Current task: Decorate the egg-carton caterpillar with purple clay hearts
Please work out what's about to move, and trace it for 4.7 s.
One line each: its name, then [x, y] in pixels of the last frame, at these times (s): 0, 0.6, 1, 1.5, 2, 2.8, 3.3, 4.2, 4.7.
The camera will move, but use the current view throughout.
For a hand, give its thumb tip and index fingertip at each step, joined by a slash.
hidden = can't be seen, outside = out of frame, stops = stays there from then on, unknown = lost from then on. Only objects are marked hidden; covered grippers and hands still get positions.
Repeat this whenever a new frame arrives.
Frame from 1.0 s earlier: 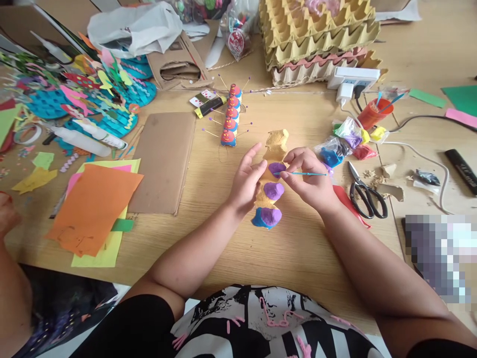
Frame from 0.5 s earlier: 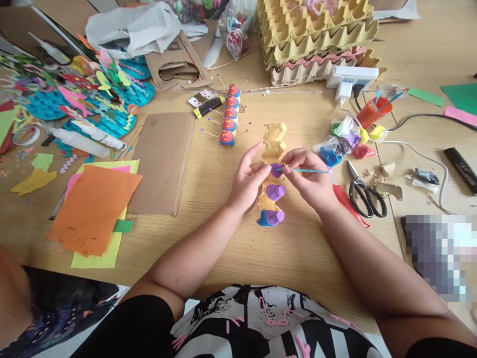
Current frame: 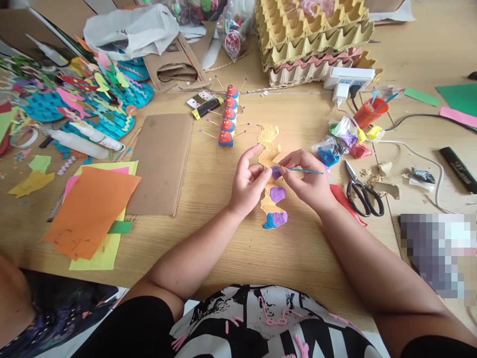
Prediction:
thin blue sculpting tool: [303, 171] [302, 168] [299, 168] [299, 168] [300, 166] [303, 164] [301, 166] [289, 166] [290, 166]
left hand: [273, 168]/[262, 147] [274, 171]/[262, 148] [275, 169]/[263, 146] [276, 171]/[264, 148] [277, 172]/[264, 147] [273, 168]/[260, 144] [273, 167]/[261, 143] [258, 158]/[258, 142] [253, 154]/[258, 142]
right hand: [277, 168]/[289, 172] [277, 169]/[289, 172] [280, 168]/[288, 170] [279, 167]/[289, 170] [280, 166]/[290, 169] [288, 161]/[296, 168] [286, 163]/[296, 169] [282, 164]/[279, 173] [283, 164]/[282, 175]

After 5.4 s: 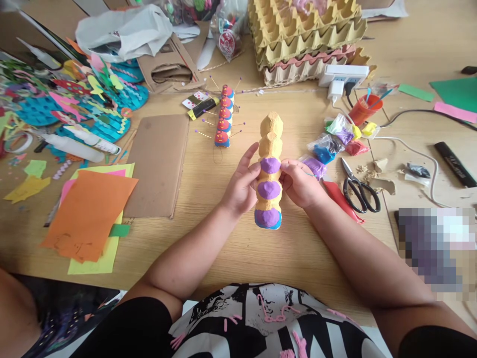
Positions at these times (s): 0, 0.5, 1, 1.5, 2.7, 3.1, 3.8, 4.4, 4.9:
left hand: [256, 153]/[254, 140] [260, 160]/[257, 141] [265, 162]/[263, 145] [264, 162]/[260, 145] [269, 166]/[259, 141] [269, 166]/[258, 141] [264, 165]/[255, 147] [263, 160]/[255, 144] [262, 160]/[251, 143]
right hand: [276, 162]/[280, 172] [277, 160]/[273, 169] stops

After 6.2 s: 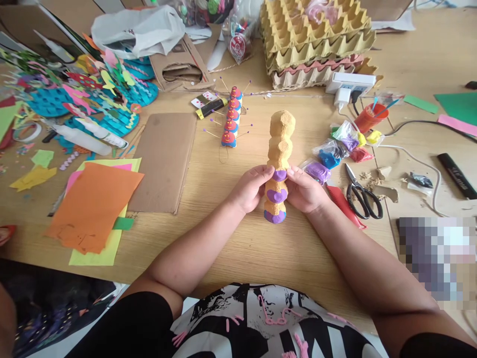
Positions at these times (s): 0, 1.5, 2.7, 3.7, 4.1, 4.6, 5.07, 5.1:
right hand: [286, 170]/[282, 175] [281, 171]/[290, 172] [287, 170]/[296, 172] [281, 170]/[295, 171] [289, 166]/[298, 171] [281, 167]/[294, 171] [290, 162]/[300, 170] [290, 162]/[300, 170]

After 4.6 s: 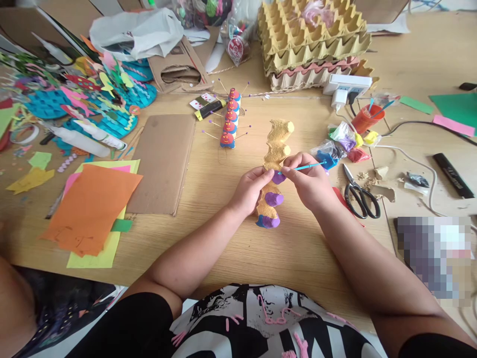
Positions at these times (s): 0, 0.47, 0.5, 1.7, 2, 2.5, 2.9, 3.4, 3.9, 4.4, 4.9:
right hand: [279, 168]/[292, 172] [288, 163]/[298, 171] [288, 163]/[298, 171] [282, 168]/[294, 173] [281, 167]/[292, 174] [279, 169]/[292, 175] [280, 167]/[293, 173] [277, 166]/[291, 171] [278, 168]/[291, 172] [276, 171]/[288, 173] [281, 168]/[292, 172]

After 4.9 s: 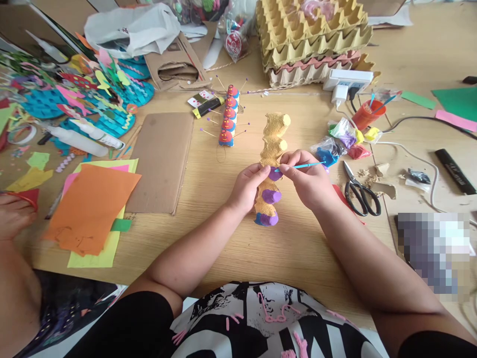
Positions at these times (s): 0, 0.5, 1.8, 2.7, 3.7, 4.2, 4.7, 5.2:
thin blue sculpting tool: [301, 166] [304, 166] [301, 165] [302, 166] [303, 176] stops
left hand: [272, 163]/[272, 172] [267, 161]/[274, 168] [270, 162]/[276, 169] [267, 161]/[276, 165] stops

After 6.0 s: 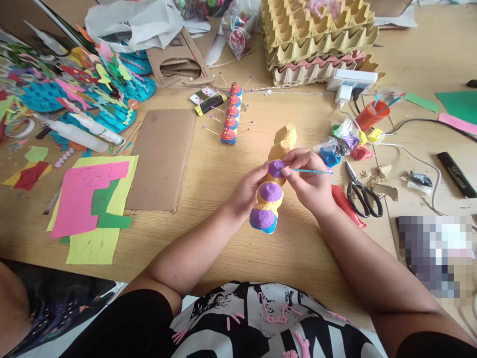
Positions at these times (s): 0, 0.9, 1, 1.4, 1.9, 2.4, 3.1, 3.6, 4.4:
thin blue sculpting tool: [309, 171] [309, 169] [310, 169] [309, 169] [308, 169] [309, 169] [315, 162] [314, 173] [295, 163]
left hand: [272, 160]/[281, 163] [270, 161]/[281, 168] [270, 162]/[281, 168] [271, 161]/[279, 166] [272, 160]/[279, 168] [272, 160]/[279, 167] [269, 160]/[276, 169] [266, 156]/[272, 170] [266, 158]/[270, 170]
right hand: [281, 169]/[290, 173] [283, 169]/[292, 173] [283, 168]/[291, 173] [283, 169]/[292, 173] [283, 169]/[292, 173] [285, 169]/[293, 174] [298, 158]/[305, 164] [295, 154]/[288, 167] [297, 149]/[288, 156]

